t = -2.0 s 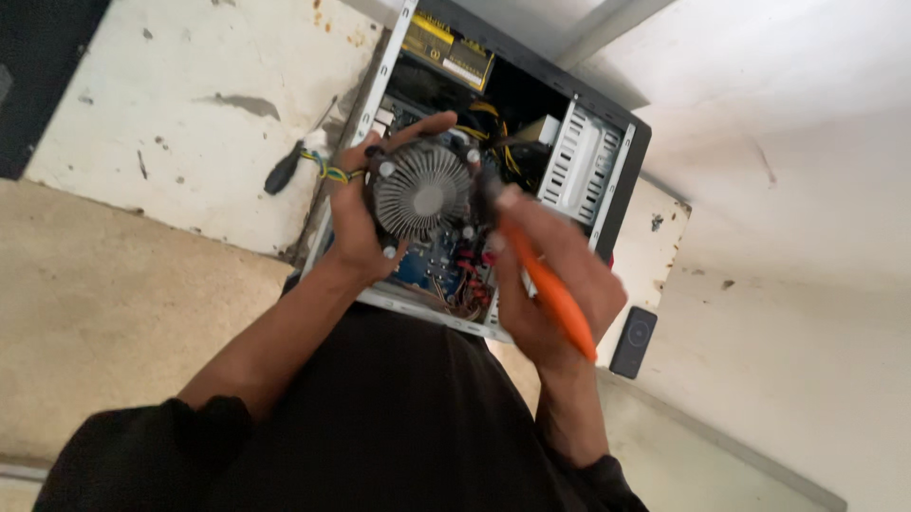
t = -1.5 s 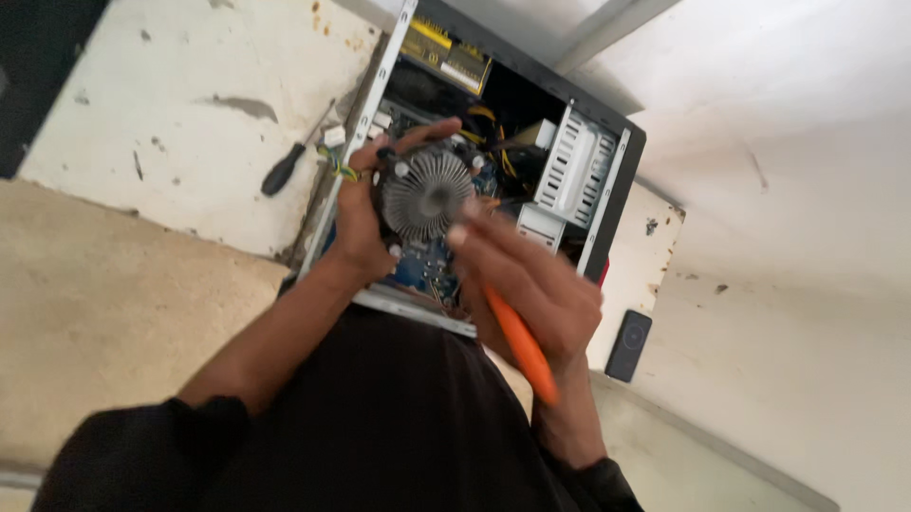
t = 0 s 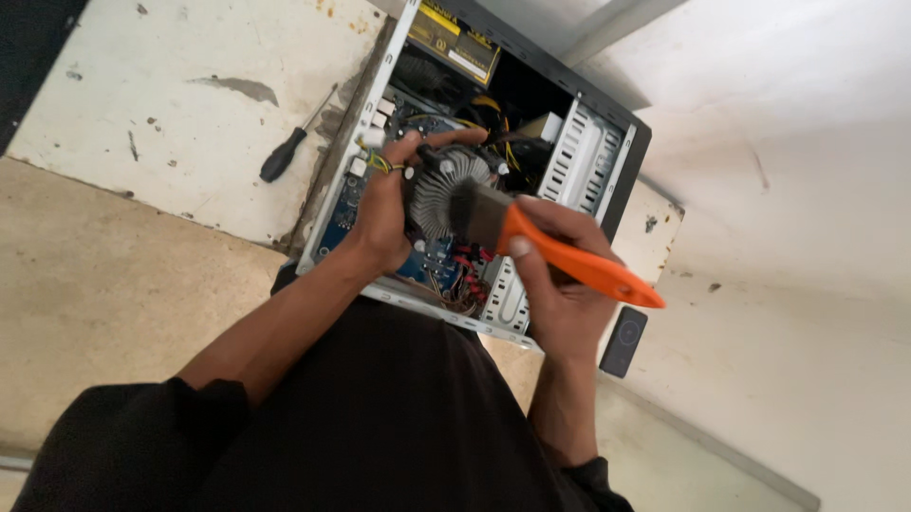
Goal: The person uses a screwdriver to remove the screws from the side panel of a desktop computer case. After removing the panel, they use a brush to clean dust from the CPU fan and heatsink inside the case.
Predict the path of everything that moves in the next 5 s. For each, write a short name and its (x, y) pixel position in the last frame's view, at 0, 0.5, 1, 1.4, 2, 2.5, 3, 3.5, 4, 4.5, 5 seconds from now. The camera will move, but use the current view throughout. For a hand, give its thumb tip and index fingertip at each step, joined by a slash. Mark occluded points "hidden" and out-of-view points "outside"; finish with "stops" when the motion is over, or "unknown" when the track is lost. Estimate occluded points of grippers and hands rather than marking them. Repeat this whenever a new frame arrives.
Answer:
CPU fan and round finned heatsink: (447, 195) (448, 187) (417, 170) (419, 171) (429, 177) (419, 173) (421, 179) (426, 177) (422, 177) (442, 182) (441, 187)
orange-handled paintbrush: (551, 249) (539, 238) (502, 255) (497, 255) (478, 275) (538, 233) (496, 252) (509, 237) (519, 250) (522, 268) (532, 284)
left hand: (422, 132)/(479, 127) (410, 127)/(476, 133) (371, 120)/(437, 113) (373, 119)/(442, 116) (387, 124)/(452, 122) (374, 124)/(444, 115) (375, 128)/(441, 120) (379, 127)/(448, 121) (373, 129)/(441, 120) (407, 120)/(475, 148) (385, 125)/(444, 131)
right hand: (515, 232)/(533, 197) (503, 230)/(510, 203) (465, 248)/(464, 238) (462, 255)/(459, 243) (462, 260)/(452, 248) (502, 227)/(504, 214) (471, 244)/(469, 230) (490, 231)/(483, 223) (487, 245)/(485, 235) (497, 271)/(496, 263) (509, 274)/(506, 271)

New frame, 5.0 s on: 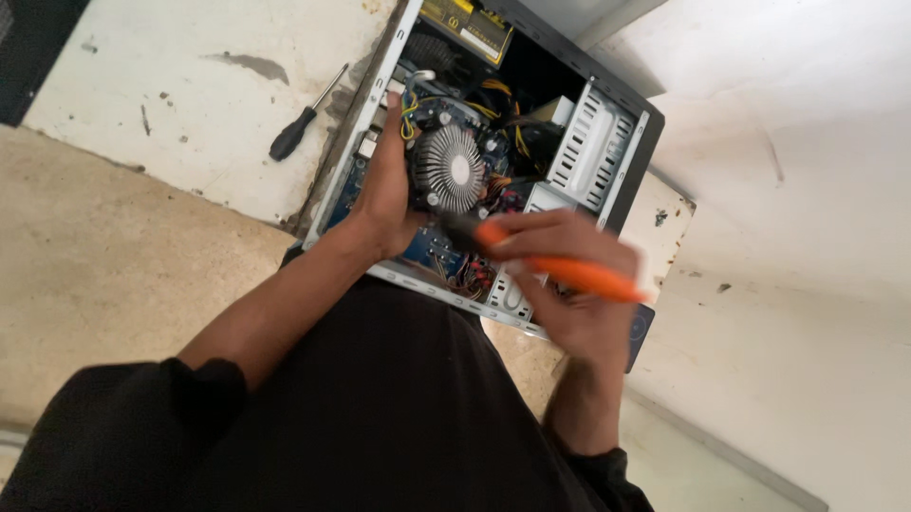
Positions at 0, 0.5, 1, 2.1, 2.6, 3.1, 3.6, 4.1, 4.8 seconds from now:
CPU fan and round finned heatsink: (446, 169) (457, 185) (456, 187) (443, 189) (450, 193) (441, 188) (443, 191) (437, 188) (443, 203)
orange-handled paintbrush: (535, 260) (557, 222) (598, 206) (527, 249) (536, 260) (535, 247) (524, 238) (530, 231) (538, 237)
left hand: (389, 103)/(449, 114) (431, 118)/(482, 130) (433, 123)/(485, 134) (429, 114)/(475, 135) (437, 115)/(485, 152) (426, 116)/(480, 142) (435, 111)/(500, 132) (411, 107)/(480, 135) (423, 118)/(487, 138)
right hand: (512, 249)/(509, 247) (538, 211)/(544, 202) (571, 199)/(574, 194) (519, 246)/(492, 257) (531, 265)/(504, 269) (533, 253)/(509, 255) (518, 248)/(496, 252) (523, 237)/(523, 227) (527, 239)/(513, 244)

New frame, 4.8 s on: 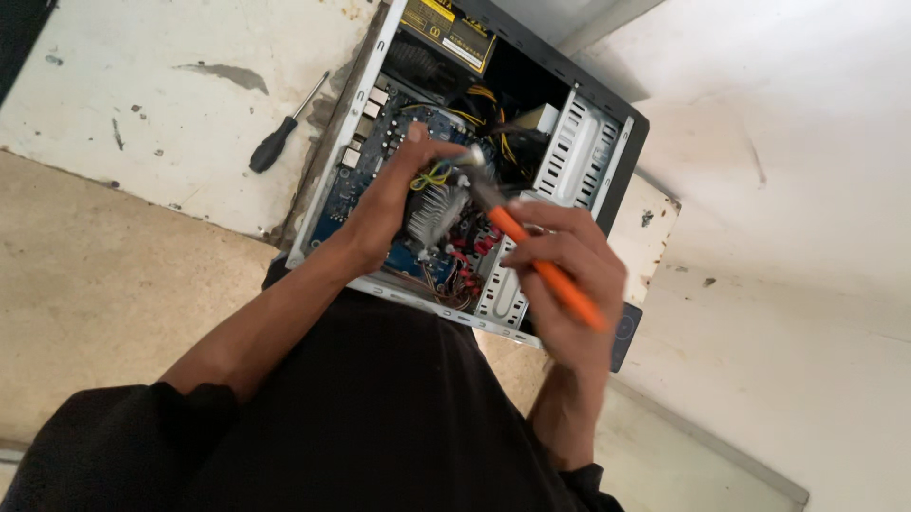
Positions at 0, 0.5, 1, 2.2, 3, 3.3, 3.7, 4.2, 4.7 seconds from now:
CPU fan and round finned heatsink: (433, 212) (432, 209) (434, 205) (423, 192) (425, 199) (424, 205) (420, 192) (421, 199) (429, 201)
orange-handled paintbrush: (530, 249) (518, 256) (540, 256) (539, 226) (499, 252) (503, 255) (525, 263) (503, 247) (510, 253)
left hand: (411, 126)/(477, 144) (403, 125)/(464, 140) (427, 118)/(486, 137) (384, 120)/(448, 127) (399, 117)/(468, 135) (398, 121)/(462, 133) (398, 114)/(465, 126) (398, 117)/(460, 134) (390, 123)/(456, 140)
right hand: (518, 250)/(504, 256) (516, 261)/(494, 272) (535, 263)/(536, 251) (523, 234)/(522, 225) (491, 256)/(475, 251) (493, 264)/(480, 263) (526, 277)/(516, 264) (497, 257)/(492, 244) (505, 254)/(496, 249)

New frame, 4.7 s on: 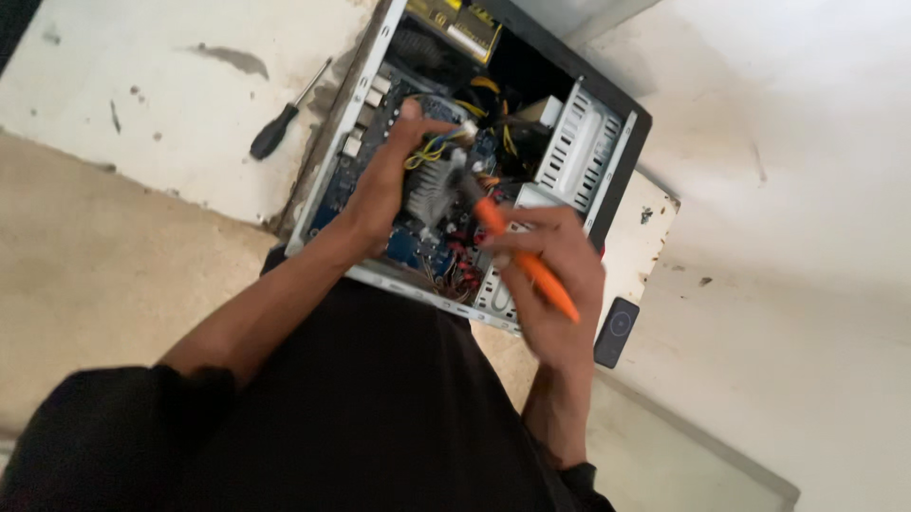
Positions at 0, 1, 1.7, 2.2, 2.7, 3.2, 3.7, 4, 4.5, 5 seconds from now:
CPU fan and round finned heatsink: (431, 191) (435, 190) (431, 202) (431, 198) (433, 182) (426, 177) (425, 137) (430, 147) (430, 138) (450, 161)
orange-handled paintbrush: (512, 243) (536, 242) (513, 259) (538, 249) (552, 224) (516, 236) (525, 256) (545, 239) (513, 258) (572, 220)
left hand: (394, 111)/(459, 130) (415, 107)/(479, 128) (413, 117)/(481, 137) (426, 125)/(459, 119) (424, 122)/(464, 122) (396, 96)/(431, 100) (378, 87)/(458, 108) (406, 110)/(438, 99) (394, 95)/(456, 100) (425, 109)/(486, 111)
right hand: (508, 244)/(499, 239) (536, 247)/(528, 234) (500, 265)/(490, 261) (541, 240)/(532, 233) (546, 231)/(539, 221) (518, 243)/(511, 234) (535, 254)/(519, 247) (547, 233)/(539, 223) (519, 243)/(512, 243) (573, 210)/(563, 213)

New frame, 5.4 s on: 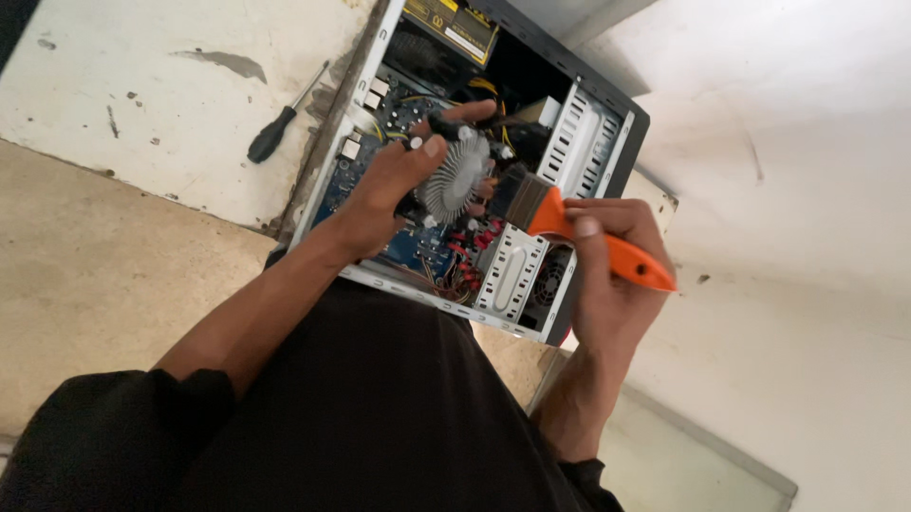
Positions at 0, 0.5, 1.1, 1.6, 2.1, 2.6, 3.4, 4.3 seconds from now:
CPU fan and round finned heatsink: (451, 174) (449, 188) (444, 180) (443, 185) (447, 183) (450, 185) (452, 196) (474, 164)
orange-handled paintbrush: (576, 228) (533, 255) (550, 237) (535, 258) (531, 230) (569, 228) (549, 242) (570, 252)
left hand: (450, 136)/(481, 101) (444, 149)/(491, 128) (437, 144)/(482, 127) (441, 153)/(480, 134) (441, 147)/(490, 129) (440, 144)/(488, 134) (441, 151)/(488, 144) (464, 112)/(505, 128)
right hand: (581, 218)/(570, 222) (516, 257)/(506, 251) (527, 249)/(524, 240) (518, 246)/(515, 237) (547, 235)/(535, 227) (578, 230)/(580, 218) (580, 237)/(578, 231) (544, 270)/(551, 257)

